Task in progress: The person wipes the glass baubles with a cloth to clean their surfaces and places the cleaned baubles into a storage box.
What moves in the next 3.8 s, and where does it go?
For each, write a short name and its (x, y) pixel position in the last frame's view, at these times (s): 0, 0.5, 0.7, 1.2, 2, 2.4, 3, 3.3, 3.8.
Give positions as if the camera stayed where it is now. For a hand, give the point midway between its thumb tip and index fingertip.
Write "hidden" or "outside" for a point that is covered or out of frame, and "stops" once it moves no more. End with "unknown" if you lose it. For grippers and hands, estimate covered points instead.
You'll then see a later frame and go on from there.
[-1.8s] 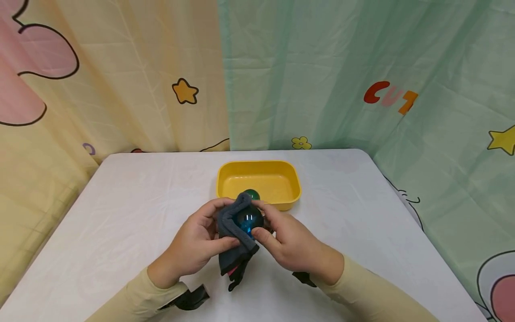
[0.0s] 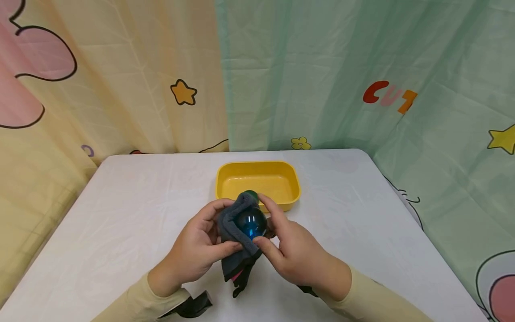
right hand: (250, 221) (252, 232) (250, 230) (251, 231) (249, 227) (248, 231) (250, 227) stops

